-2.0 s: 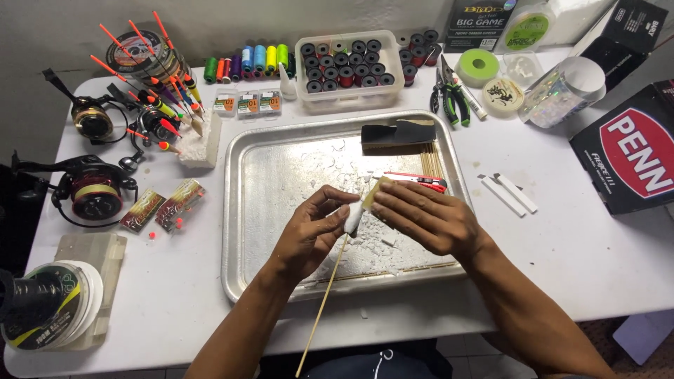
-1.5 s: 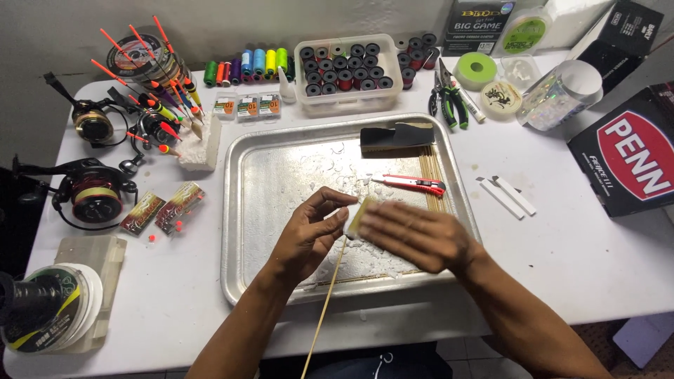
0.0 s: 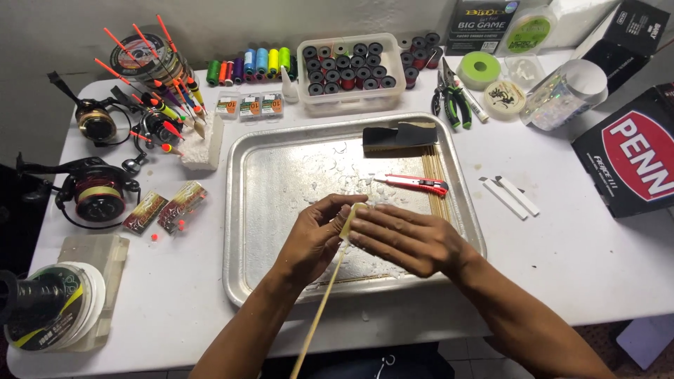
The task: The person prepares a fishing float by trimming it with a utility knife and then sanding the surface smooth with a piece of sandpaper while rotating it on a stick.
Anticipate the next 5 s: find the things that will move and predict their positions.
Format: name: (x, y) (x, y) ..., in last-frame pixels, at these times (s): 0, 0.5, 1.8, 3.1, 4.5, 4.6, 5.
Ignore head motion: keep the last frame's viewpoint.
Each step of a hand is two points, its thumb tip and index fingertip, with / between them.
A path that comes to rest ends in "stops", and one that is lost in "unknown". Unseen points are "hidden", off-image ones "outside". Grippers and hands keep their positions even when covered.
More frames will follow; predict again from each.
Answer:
small piece of sandpaper with yellow backing: (351, 222) (353, 218) (368, 208) (362, 210) (356, 225) (356, 218) (353, 224)
left hand: (350, 205)/(363, 198) (350, 203)/(363, 197) (348, 205)/(361, 196) (347, 207)/(358, 201) (347, 204)/(360, 187) (349, 202)/(364, 184) (348, 200)/(370, 196)
right hand: (363, 242)/(348, 238) (365, 238)/(352, 233) (378, 233)/(364, 226) (373, 228)/(356, 224) (371, 247)/(355, 243) (367, 237)/(353, 234) (365, 246)/(350, 244)

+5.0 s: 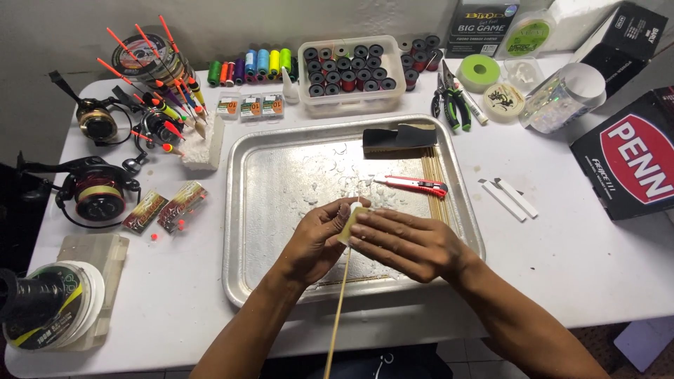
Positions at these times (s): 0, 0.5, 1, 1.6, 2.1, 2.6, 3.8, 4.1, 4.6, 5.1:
small piece of sandpaper with yellow backing: (353, 224) (360, 219) (373, 191) (371, 194) (362, 208) (357, 213) (358, 214) (357, 222) (365, 208) (369, 195)
left hand: (347, 201)/(369, 197) (347, 200)/(368, 203) (345, 200)/(361, 204) (344, 201)/(359, 204) (346, 200)/(354, 207) (346, 200)/(353, 210) stops
right hand: (364, 246)/(350, 244) (374, 240)/(358, 237) (384, 211)/(372, 204) (385, 215)/(370, 206) (375, 228)/(360, 222) (370, 234)/(354, 230) (371, 230)/(357, 227) (372, 242)/(357, 239) (380, 227)/(366, 220) (381, 216)/(367, 206)

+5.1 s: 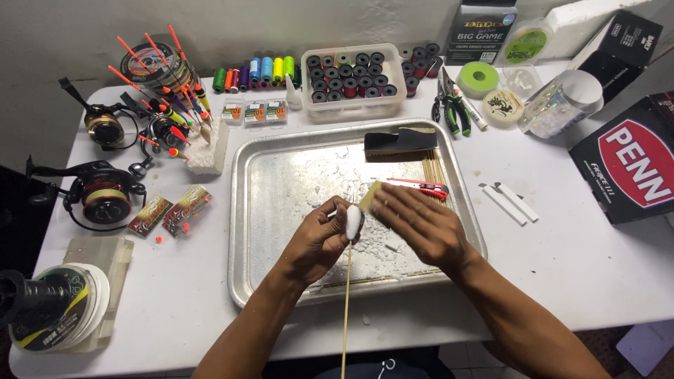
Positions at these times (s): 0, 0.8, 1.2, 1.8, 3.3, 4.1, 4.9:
white foam float on a wooden stick: (353, 222) (350, 211) (357, 203) (362, 201) (381, 200) (390, 198) (374, 223)
small piece of sandpaper with yellow backing: (371, 198) (414, 180) (399, 183) (396, 199) (392, 201) (412, 189) (391, 209)
left hand: (343, 204)/(352, 213) (344, 196)/(356, 196) (357, 206)/(360, 189) (363, 215)/(360, 187) (365, 224)/(371, 202) (372, 225)/(377, 204) (374, 217)/(376, 201)
right hand: (382, 218)/(369, 208) (424, 179)/(416, 166) (408, 181)/(399, 172) (389, 205)/(397, 172) (375, 206)/(391, 201) (389, 184)/(403, 187) (377, 206)/(385, 206)

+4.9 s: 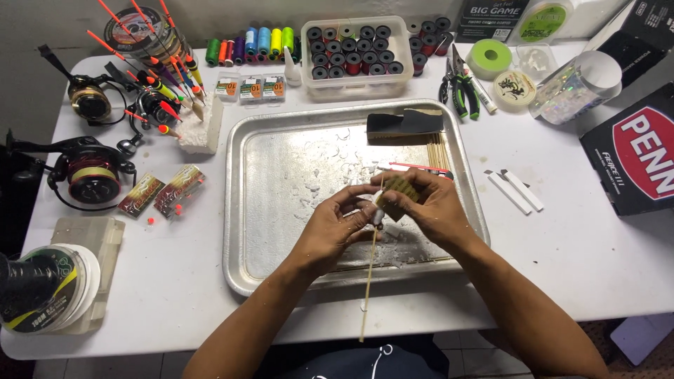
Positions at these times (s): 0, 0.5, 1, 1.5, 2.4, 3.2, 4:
small piece of sandpaper with yellow backing: (397, 197) (392, 206) (399, 198) (395, 210) (421, 191) (395, 213) (387, 218)
right hand: (382, 194)/(391, 194) (373, 219)/(382, 208) (383, 208)/(391, 201) (375, 221)/(388, 210) (397, 195)/(412, 191) (375, 228)/(388, 212) (370, 228)/(384, 216)

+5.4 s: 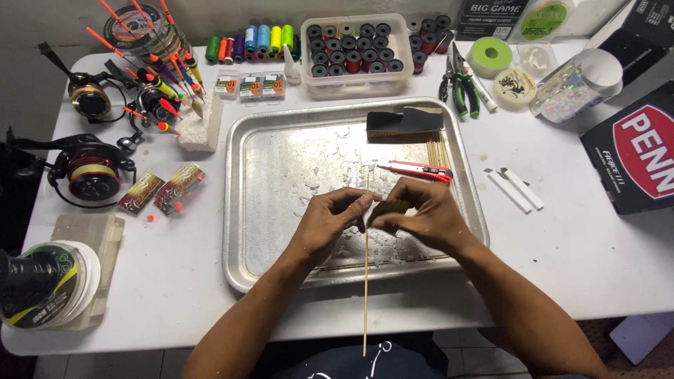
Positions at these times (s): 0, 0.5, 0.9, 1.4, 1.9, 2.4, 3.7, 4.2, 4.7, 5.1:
white foam float on a wooden stick: (368, 213) (368, 212) (366, 212) (364, 212) (364, 213) (366, 211) (366, 217) (367, 212) (361, 188) (364, 193)
small piece of sandpaper with yellow backing: (388, 213) (390, 209) (396, 196) (386, 210) (385, 206) (384, 208) (391, 204) (395, 193) (392, 180) (411, 188)
left hand: (371, 195)/(377, 195) (367, 194)/(375, 193) (365, 195)/(370, 195) (363, 193)/(369, 194) (365, 193)/(367, 192) (370, 196)/(371, 194) (373, 200)/(379, 198) (366, 196)/(373, 194) (356, 188)/(360, 175) (362, 196)/(364, 177)
right hand: (371, 229)/(384, 214) (372, 223)/(386, 209) (377, 203)/(391, 193) (363, 222)/(377, 213) (364, 215)/(376, 206) (363, 221)/(373, 210) (368, 214)/(381, 203) (377, 204)/(388, 192) (398, 179)/(392, 169) (394, 180)/(402, 173)

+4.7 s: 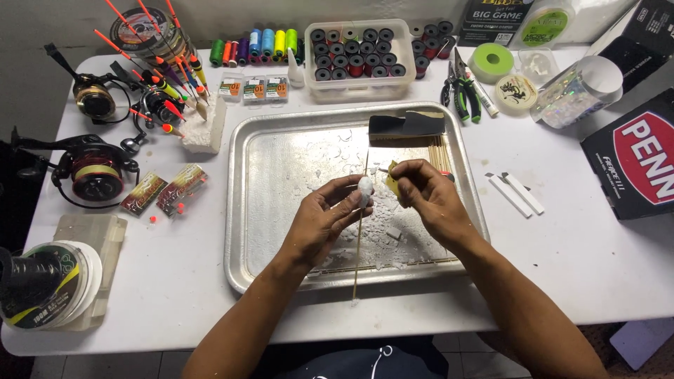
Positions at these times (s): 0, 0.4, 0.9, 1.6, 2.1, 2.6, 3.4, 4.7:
white foam float on a wooden stick: (364, 192) (367, 196) (369, 207) (363, 203) (367, 205) (370, 209) stops
small piece of sandpaper with yellow backing: (395, 183) (413, 192) (381, 208) (370, 203) (383, 193) (385, 195) (378, 212) (381, 208)
left hand: (359, 191)/(363, 178) (365, 200)/(367, 180) (367, 198)/(375, 190) (357, 195)/(366, 191) (359, 198)/(370, 195) stops
right hand: (400, 182)/(394, 173) (397, 184)/(405, 177) (381, 204)/(372, 201) (377, 204)/(364, 200) (391, 199)/(380, 192) (392, 199)/(382, 190) (380, 219)/(368, 214) (385, 212)/(372, 209)

